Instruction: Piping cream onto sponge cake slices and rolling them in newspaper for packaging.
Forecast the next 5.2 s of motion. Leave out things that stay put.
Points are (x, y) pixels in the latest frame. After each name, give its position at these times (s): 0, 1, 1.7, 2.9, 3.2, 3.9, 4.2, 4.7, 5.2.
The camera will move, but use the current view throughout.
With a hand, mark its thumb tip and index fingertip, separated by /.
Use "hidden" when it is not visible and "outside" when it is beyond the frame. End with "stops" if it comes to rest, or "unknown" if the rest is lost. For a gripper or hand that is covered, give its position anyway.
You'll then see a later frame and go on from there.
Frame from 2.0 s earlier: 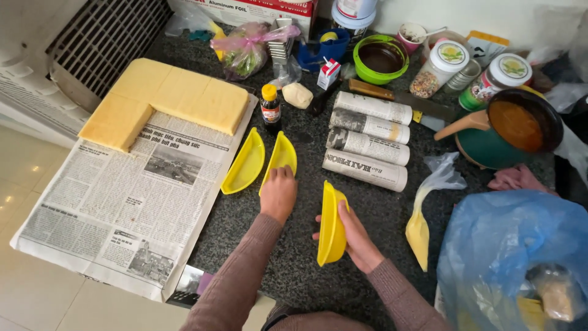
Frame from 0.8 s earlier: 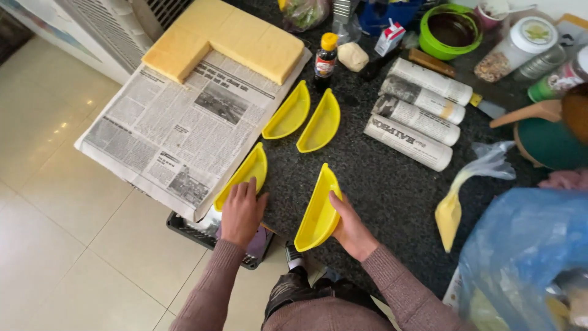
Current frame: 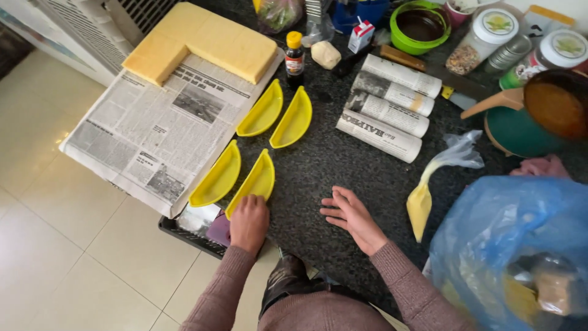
yellow banana-shaped plastic tray: (254, 183) hidden hidden (274, 148) (274, 148) (274, 148) (274, 148) (274, 148) (258, 180)
newspaper wrapping sheet with text: (401, 75) (401, 75) (408, 81) (354, 173) (352, 178) (362, 164) (363, 156) (341, 203) (341, 205)
left hand: (265, 207)/(261, 207) (388, 87)/(409, 71) (398, 87)/(429, 63) (355, 176)/(368, 170) (360, 153)/(364, 151) (380, 135)/(375, 135) (381, 138)/(378, 141) (321, 261)/(322, 251) (269, 207)/(265, 192)
right hand: (336, 194)/(332, 186) (438, 176)/(406, 165) (422, 171)/(400, 167) (360, 193)/(366, 180) (347, 196)/(352, 184) (356, 169)/(362, 168) (354, 181)/(361, 166) (390, 219)/(391, 214) (343, 245)/(354, 229)

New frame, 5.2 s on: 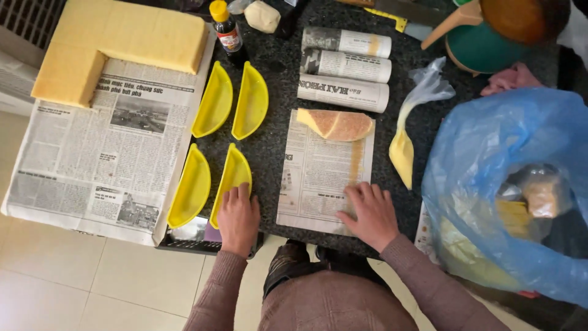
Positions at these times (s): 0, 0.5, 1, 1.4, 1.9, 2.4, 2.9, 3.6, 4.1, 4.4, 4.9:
yellow banana-shaped plastic tray: (232, 179) (325, 170) (331, 159) (336, 158) (336, 158) (336, 158) (332, 173) (320, 170) (315, 169) (316, 171) (325, 169)
rolled sponge cake slice: (335, 125) (335, 125) (335, 125) (339, 122) (339, 119) (336, 152) (330, 166) (320, 167) (315, 169) (314, 170) (326, 170)
left hand: (255, 200)/(245, 186) (313, 190)/(319, 189) (332, 187)/(337, 173) (334, 143)/(363, 104) (336, 135)/(366, 93) (331, 175)/(353, 128) (319, 191)/(324, 140) (294, 183)/(283, 147) (296, 179)/(281, 138) (295, 177)/(283, 133) (333, 191)/(343, 153)
right hand: (339, 213)/(346, 194) (395, 179)/(391, 172) (395, 168)/(391, 165) (396, 152)/(394, 149) (384, 163)/(383, 158) (392, 156)/(388, 151) (348, 169)/(354, 138) (332, 191)/(336, 150) (324, 186)/(329, 158) (321, 185)/(324, 161) (359, 160)/(356, 155)

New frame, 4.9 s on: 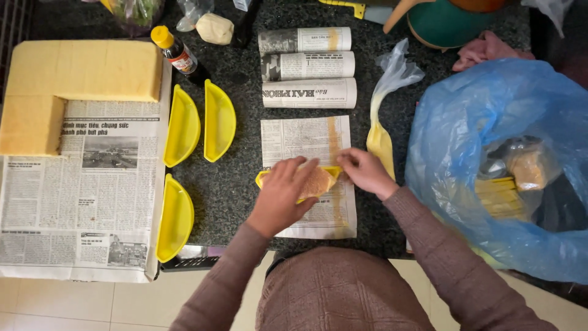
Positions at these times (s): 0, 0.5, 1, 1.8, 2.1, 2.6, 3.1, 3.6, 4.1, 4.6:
yellow banana-shaped plastic tray: (300, 183) (298, 187) (297, 189) (295, 193) (297, 193) (272, 190) (213, 200) (209, 196) stops
rolled sponge cake slice: (302, 181) (296, 186) (288, 190) (296, 191) (298, 191) (268, 189) (214, 200) (208, 197) stops
left hand: (314, 200)/(317, 161) (324, 193)/(318, 176) (330, 186)/(328, 179) (273, 195)/(265, 186) (283, 207)/(273, 174) (278, 214)/(266, 173) (236, 215)/(196, 188) (274, 120)/(263, 128) (303, 52)/(320, 8) (301, 49)/(325, 0)
right hand: (337, 162)/(335, 157) (335, 168)/(334, 172) (334, 170)/(334, 171) (316, 199)/(317, 173) (318, 202)/(316, 172) (323, 178)/(329, 152) (324, 176)/(324, 160) (342, 159)/(345, 159) (328, 139)/(328, 132) (327, 150)/(326, 142)

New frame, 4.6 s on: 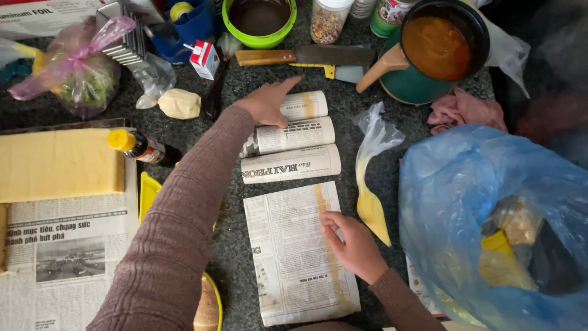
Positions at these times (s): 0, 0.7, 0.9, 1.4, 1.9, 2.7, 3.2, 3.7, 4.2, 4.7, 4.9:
yellow banana-shaped plastic tray: (157, 326) (157, 326) (157, 326) (157, 326) (157, 326) (157, 326) (157, 326) (157, 326) (163, 315) (134, 314) (256, 257)
newspaper wrapping sheet with photo: (287, 109) (296, 214) (295, 212) (296, 217) (298, 223) (295, 198) (307, 263) (305, 255) stops
left hand: (282, 127)/(301, 75) (303, 223)/(321, 208) (300, 218)/(317, 203) (304, 235)/(310, 216) (301, 201)/(298, 200) (294, 178)/(291, 180) outside/(320, 330) outside outside/(162, 329) outside (255, 307)/(256, 296)
right hand: (323, 230)/(320, 216) (322, 261)/(325, 251) (324, 261)/(325, 254) (311, 241)/(307, 218) (308, 255)/(306, 235) (299, 231)/(301, 207) (371, 240)/(365, 236) (335, 280)/(335, 249) (336, 272)/(339, 248) (342, 257)/(343, 242) (360, 241)/(361, 230)

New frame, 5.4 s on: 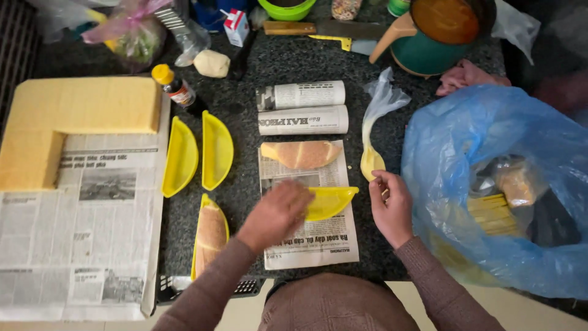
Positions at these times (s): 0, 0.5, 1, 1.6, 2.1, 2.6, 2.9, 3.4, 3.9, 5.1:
yellow banana-shaped plastic tray: (317, 202) (311, 197) (307, 198) (309, 200) (312, 199) (314, 208) (315, 214) (308, 211) (307, 207) (305, 206)
rolled sponge cake slice: (301, 154) (306, 150) (303, 152) (304, 154) (303, 147) (318, 198) (315, 202) (307, 200) stops
left hand: (308, 212)/(312, 196) (301, 160)/(314, 133) (304, 170)/(315, 133) (302, 169)/(322, 132) (302, 165)/(323, 122) (315, 215)/(338, 177) (302, 228)/(310, 179) (293, 217)/(287, 177) (283, 217)/(280, 195) (285, 205)/(271, 180)
right hand: (374, 179)/(374, 174) (350, 164)/(348, 161) (331, 188)/(329, 187) (347, 192)/(346, 187) (365, 182)/(364, 181) (380, 175)/(375, 172) (344, 195)/(346, 174) (322, 219)/(323, 188) (322, 216)/(323, 187) (318, 214)/(323, 181)

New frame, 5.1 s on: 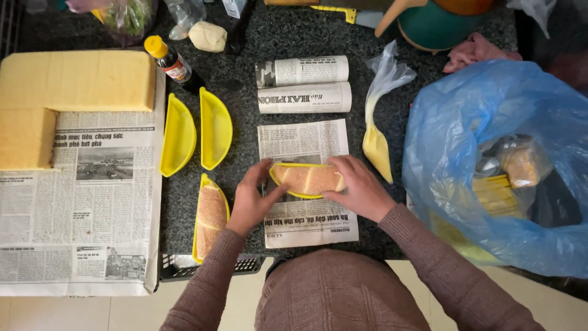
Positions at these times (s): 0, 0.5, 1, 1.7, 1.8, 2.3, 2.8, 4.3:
yellow banana-shaped plastic tray: (308, 188) (304, 189) (306, 179) (305, 182) (304, 184) (306, 186) (309, 188) (170, 217)
rolled sponge cake slice: (309, 178) (306, 181) (309, 178) (299, 182) (298, 183) (306, 185) (309, 187) (168, 218)
left hand: (288, 186)/(273, 161) (286, 189)/(274, 151) (333, 191)/(342, 162) (339, 175)/(338, 175) (340, 178)/(337, 176) (271, 186)/(266, 177) (274, 185)/(272, 176) (188, 227)/(146, 204)
right hand: (321, 195)/(326, 162) (322, 195)/(323, 164) (350, 163)/(346, 165) (348, 167)/(346, 169) (348, 168)/(345, 168) (341, 185)/(342, 168) (346, 183)/(348, 171) (342, 174)/(340, 173)

